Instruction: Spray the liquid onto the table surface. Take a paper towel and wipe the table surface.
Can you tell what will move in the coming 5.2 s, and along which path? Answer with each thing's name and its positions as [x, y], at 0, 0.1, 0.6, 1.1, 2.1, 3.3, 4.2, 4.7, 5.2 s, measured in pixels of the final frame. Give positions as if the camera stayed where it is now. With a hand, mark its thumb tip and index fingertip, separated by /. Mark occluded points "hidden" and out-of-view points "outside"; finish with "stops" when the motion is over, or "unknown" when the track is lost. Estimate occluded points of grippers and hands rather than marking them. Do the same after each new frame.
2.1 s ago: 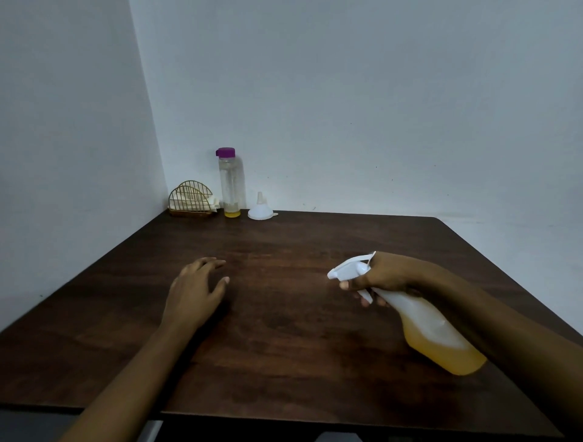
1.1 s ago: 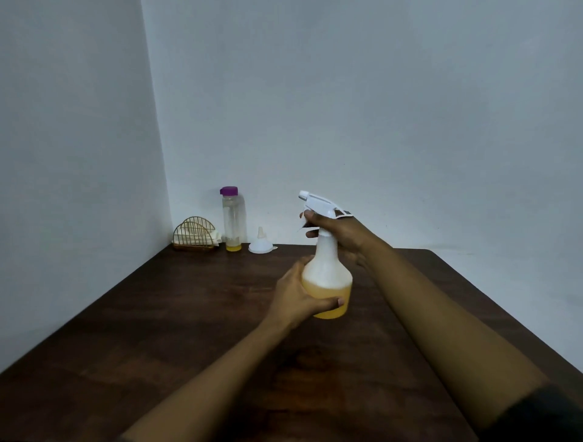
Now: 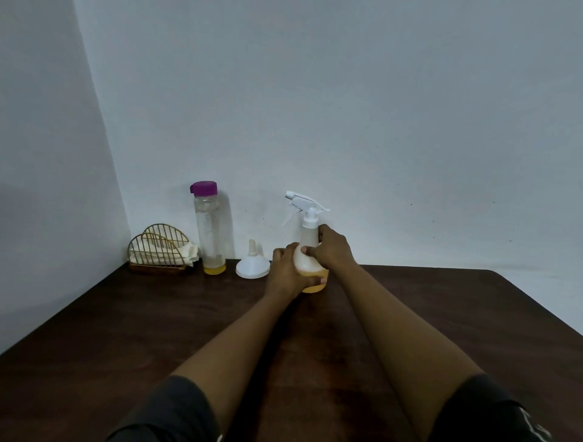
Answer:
spray bottle with yellow liquid: [311, 255] [308, 253] [307, 247] stops
white paper towel: hidden hidden hidden hidden hidden [176, 226] [231, 262] outside outside
gold wire napkin holder: [159, 249] [159, 249] [159, 249] [159, 249] [154, 277] [157, 265] [152, 252] stops
left hand: [326, 281]/[299, 245] [324, 278]/[297, 242] [318, 273]/[288, 237] [148, 245]/[150, 212] [151, 274]/[152, 236] [157, 262]/[154, 229] [216, 283]/[223, 264] outside outside
right hand: [300, 247]/[314, 234] [298, 245]/[312, 232] [298, 241]/[311, 228] [181, 247]/[182, 225] [166, 251]/[156, 245] [180, 196]/[181, 203] [243, 221]/[231, 220] [527, 433]/outside outside

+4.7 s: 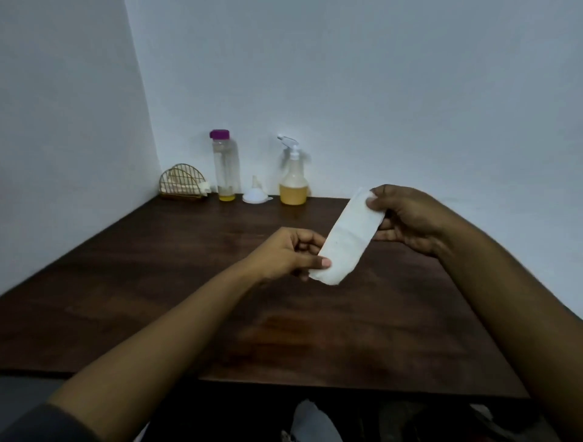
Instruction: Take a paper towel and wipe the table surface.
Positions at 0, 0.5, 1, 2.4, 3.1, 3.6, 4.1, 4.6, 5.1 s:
white paper towel: [349, 237] [419, 330] [455, 305] [387, 277] [423, 263] [417, 254] [406, 244] [362, 238] [315, 235]
left hand: [329, 264]/[335, 253] [406, 338]/[388, 306] [342, 309]/[327, 279] [323, 291]/[317, 265] [313, 289]/[306, 263] [312, 289]/[304, 267] [310, 290]/[302, 267] [308, 290]/[298, 266] [233, 254]/[224, 238]
right hand: [367, 201]/[361, 200] [421, 284]/[416, 271] [403, 307]/[425, 286] [341, 282]/[363, 264] [378, 259]/[402, 251] [373, 249]/[398, 242] [367, 238]/[389, 235] [326, 234]/[347, 229] [276, 234]/[299, 227]

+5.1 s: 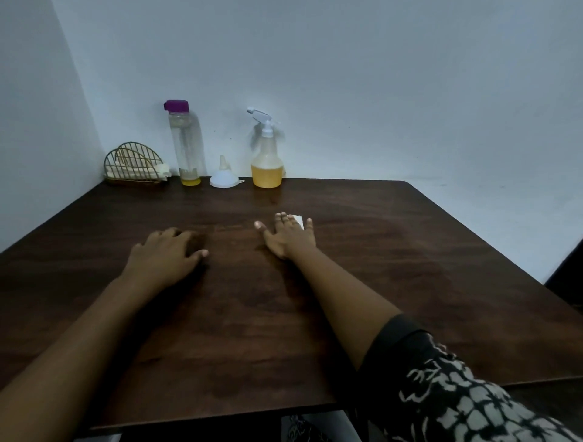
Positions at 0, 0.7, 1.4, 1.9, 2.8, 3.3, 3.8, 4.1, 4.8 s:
white paper towel: [298, 222] [310, 226] [369, 247] [329, 263] [348, 308] [355, 306] [269, 308] [187, 310] [212, 272]
left hand: [209, 251]/[196, 232] [194, 254]/[184, 237] [193, 256]/[184, 238] [193, 257]/[184, 240] [183, 269]/[176, 256] [163, 269]/[159, 255] [134, 271]/[130, 256] [112, 272]/[116, 256] [116, 260]/[116, 248]
right hand: [255, 225]/[279, 214] [270, 227]/[294, 216] [324, 247]/[350, 236] [282, 273]/[307, 250] [284, 316]/[318, 284] [288, 313]/[328, 283] [198, 330]/[245, 287] [93, 347]/[160, 293] [147, 283]/[195, 256]

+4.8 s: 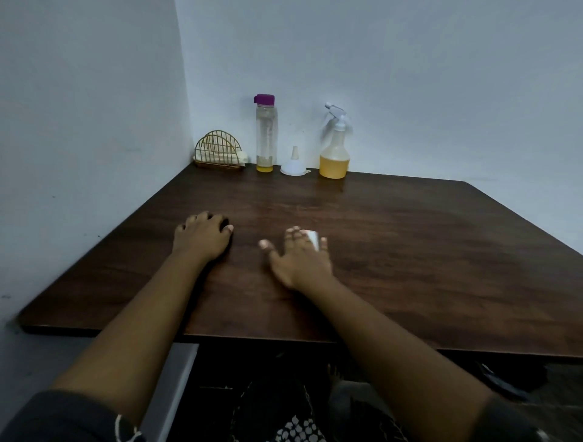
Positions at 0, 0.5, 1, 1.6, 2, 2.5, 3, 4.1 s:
white paper towel: [312, 240] [290, 224] [279, 212] [275, 200] [336, 201] [315, 199] [305, 218] [300, 260]
left hand: [230, 223]/[223, 215] [228, 223]/[224, 214] [228, 220]/[223, 210] [229, 217]/[223, 205] [228, 216]/[224, 204] [227, 217]/[222, 206] [196, 228]/[197, 220] [196, 241]/[196, 228]
right hand: [264, 241]/[292, 227] [248, 225]/[272, 215] [238, 212]/[261, 204] [235, 200]/[258, 194] [297, 193]/[322, 194] [283, 193]/[301, 192] [267, 217]/[287, 208] [252, 273]/[273, 248]

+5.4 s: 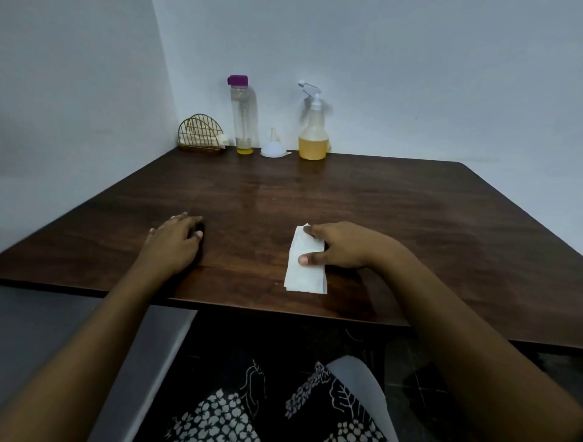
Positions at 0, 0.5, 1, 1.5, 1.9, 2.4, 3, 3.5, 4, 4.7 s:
white paper towel: [306, 261] [294, 291] [311, 247] [376, 278] [323, 334] [250, 283] [307, 225] [358, 97] [483, 82] outside
left hand: [199, 228]/[201, 214] [201, 229]/[202, 214] [200, 229]/[204, 216] [206, 233]/[209, 218] [204, 233]/[208, 219] [203, 233]/[208, 218] [301, 193]/[306, 197] [356, 81]/[355, 98] [454, 89]/[461, 93] [533, 208]/[515, 200]
right hand: [300, 257]/[303, 224] [298, 284]/[280, 284] [322, 252]/[319, 260] [384, 268]/[370, 266] [332, 313]/[304, 304] [263, 273]/[262, 268] [302, 212]/[308, 205] [352, 88]/[355, 86] [478, 72]/[489, 65] outside

